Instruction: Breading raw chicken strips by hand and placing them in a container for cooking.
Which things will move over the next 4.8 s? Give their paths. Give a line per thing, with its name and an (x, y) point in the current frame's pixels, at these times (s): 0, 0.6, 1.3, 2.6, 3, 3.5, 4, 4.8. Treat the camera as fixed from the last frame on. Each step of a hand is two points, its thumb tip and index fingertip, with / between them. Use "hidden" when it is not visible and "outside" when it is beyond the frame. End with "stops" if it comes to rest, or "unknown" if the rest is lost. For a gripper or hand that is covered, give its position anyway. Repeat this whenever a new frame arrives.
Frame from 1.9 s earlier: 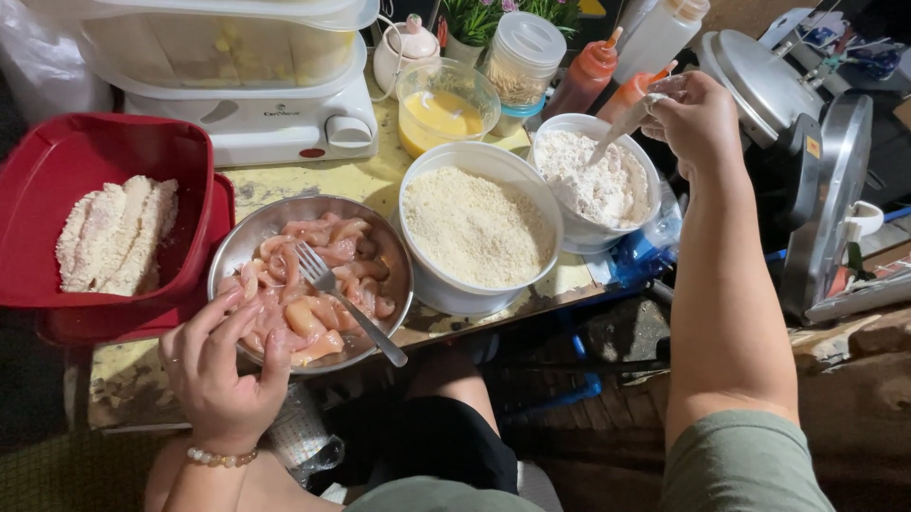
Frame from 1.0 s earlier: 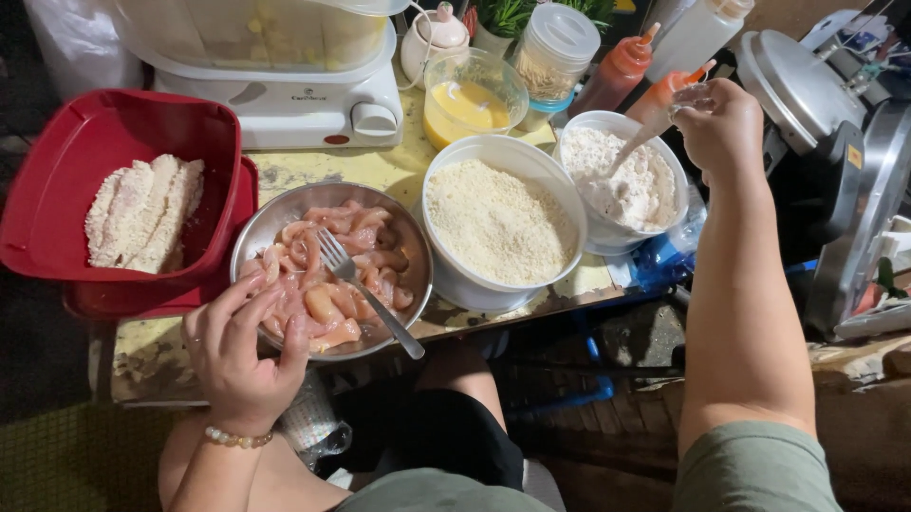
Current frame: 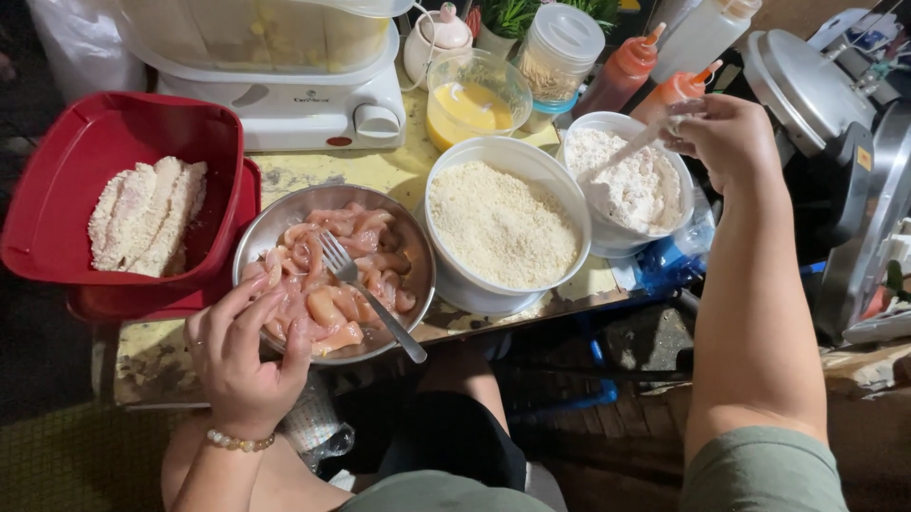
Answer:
floured chicken strip: (626, 148) (645, 60) (476, 102) (481, 111) stops
right hand: (675, 113)/(672, 108) (687, 30)/(693, 16) (505, 87)/(502, 68) (613, 181)/(620, 155) (606, 188)/(613, 167) (631, 183)/(640, 166) (656, 162)/(658, 139) (646, 170)/(655, 146)

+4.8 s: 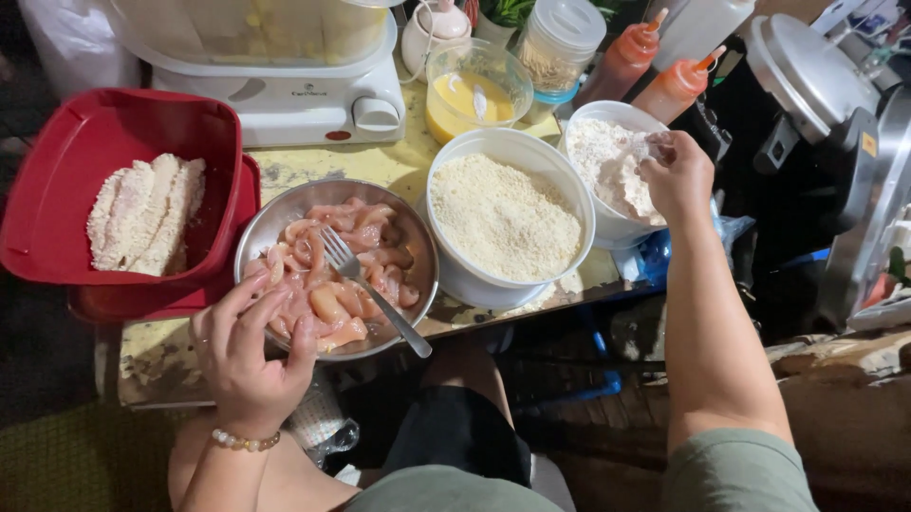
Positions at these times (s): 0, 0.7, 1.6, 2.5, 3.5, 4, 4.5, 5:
floured chicken strip: (638, 151) (656, 128) (639, 140) (629, 149) (643, 139) (640, 128) (633, 134) (643, 133)
right hand: (647, 159)/(656, 134) (699, 109)/(704, 92) (692, 100)/(695, 87) (669, 104)/(662, 113) (686, 93)/(688, 87) (694, 80)/(698, 73) stops

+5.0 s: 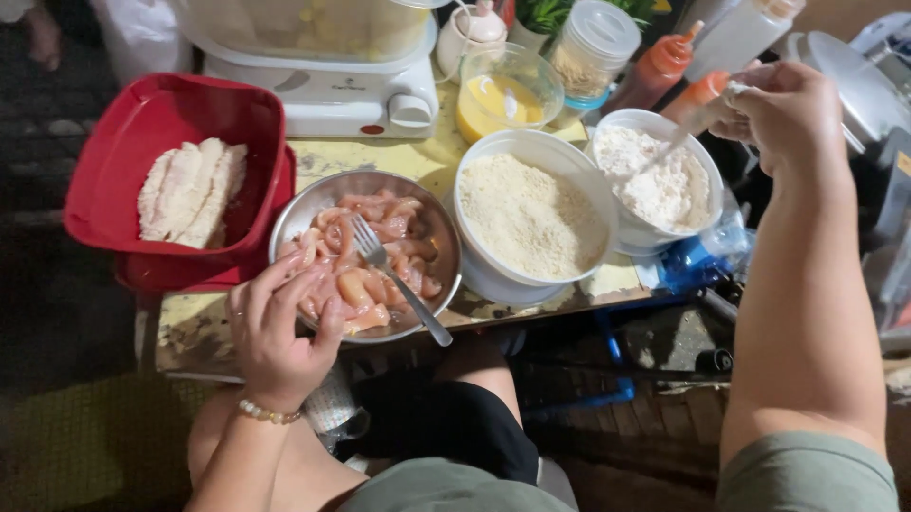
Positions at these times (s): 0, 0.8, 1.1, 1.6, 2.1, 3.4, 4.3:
floured chicken strip: (675, 141) (629, 70) (541, 54) (512, 101) stops
right hand: (736, 89)/(738, 82) outside (574, 14)/outside (541, 83)/(534, 58) (627, 195)/(636, 160) (639, 174)/(647, 149) (668, 160)/(683, 140)

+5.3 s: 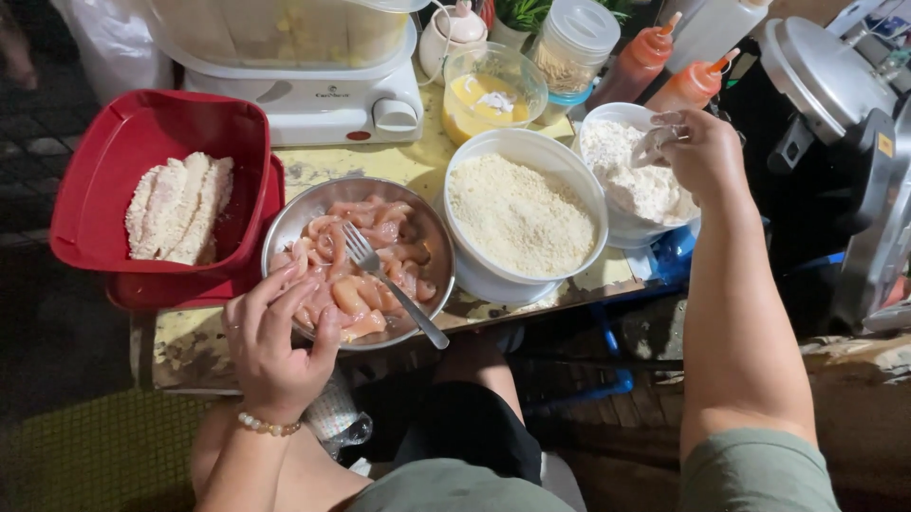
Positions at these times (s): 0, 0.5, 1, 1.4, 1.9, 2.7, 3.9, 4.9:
floured chicken strip: (649, 145) (653, 143) (649, 140) (637, 141) (650, 146) (658, 141) (673, 130) (479, 75)
right hand: (664, 146)/(659, 123) (675, 134)/(680, 108) (684, 125)/(678, 107) (677, 125)/(681, 103) (693, 115)/(696, 93) (712, 108)/(715, 88) (718, 93)/(724, 80) (516, 60)/(515, 44)

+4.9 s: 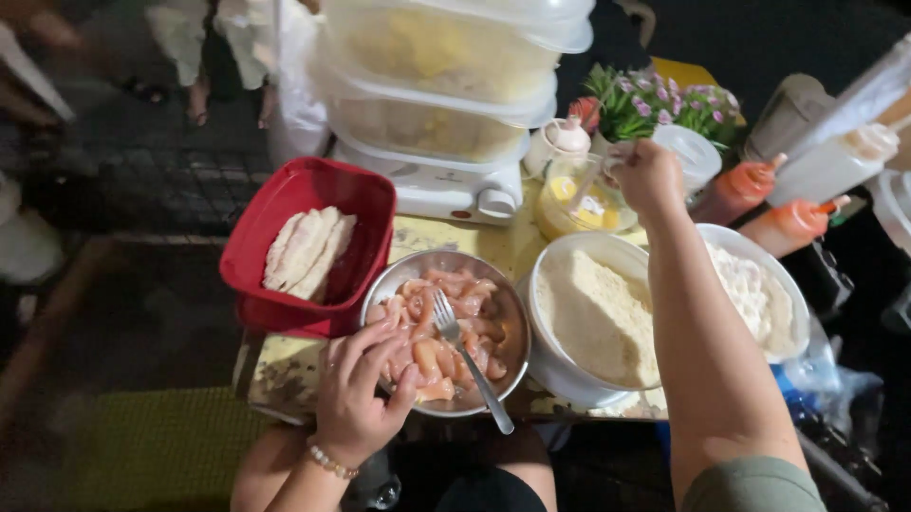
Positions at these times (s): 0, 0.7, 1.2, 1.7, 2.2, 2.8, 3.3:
floured chicken strip: (585, 183) (589, 201) stops
floured chicken strip: hidden hidden hidden (703, 293) (738, 279) stops
right hand: (618, 174)/(619, 159) (711, 304)/(706, 297) (705, 307)/(708, 278) (724, 298)/(716, 280) (780, 275)/(774, 269) (768, 276)/(768, 261) (752, 291)/(759, 277)

